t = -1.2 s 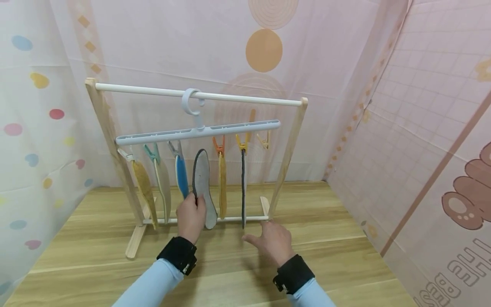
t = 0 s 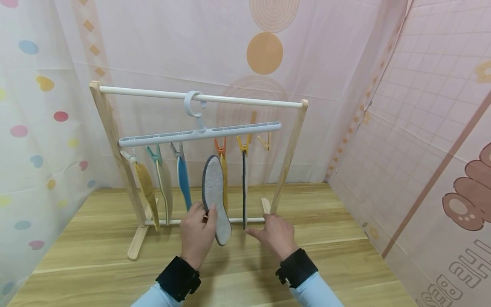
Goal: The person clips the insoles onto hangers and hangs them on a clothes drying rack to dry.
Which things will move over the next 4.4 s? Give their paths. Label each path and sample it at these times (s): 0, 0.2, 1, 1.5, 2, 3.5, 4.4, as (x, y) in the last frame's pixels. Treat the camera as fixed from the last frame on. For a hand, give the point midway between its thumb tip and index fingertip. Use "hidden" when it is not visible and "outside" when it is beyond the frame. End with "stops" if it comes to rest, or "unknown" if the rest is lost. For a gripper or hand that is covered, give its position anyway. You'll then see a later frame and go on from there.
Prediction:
gray insole with dark edge: (216, 200) (225, 199) (250, 190) (252, 191) (255, 194) (262, 196) hidden
left hand: (204, 211) (213, 209) (239, 199) (241, 198) (244, 201) (253, 203) unknown
right hand: (243, 224) (245, 224) (257, 205) (263, 173) (260, 149) (256, 143) unknown

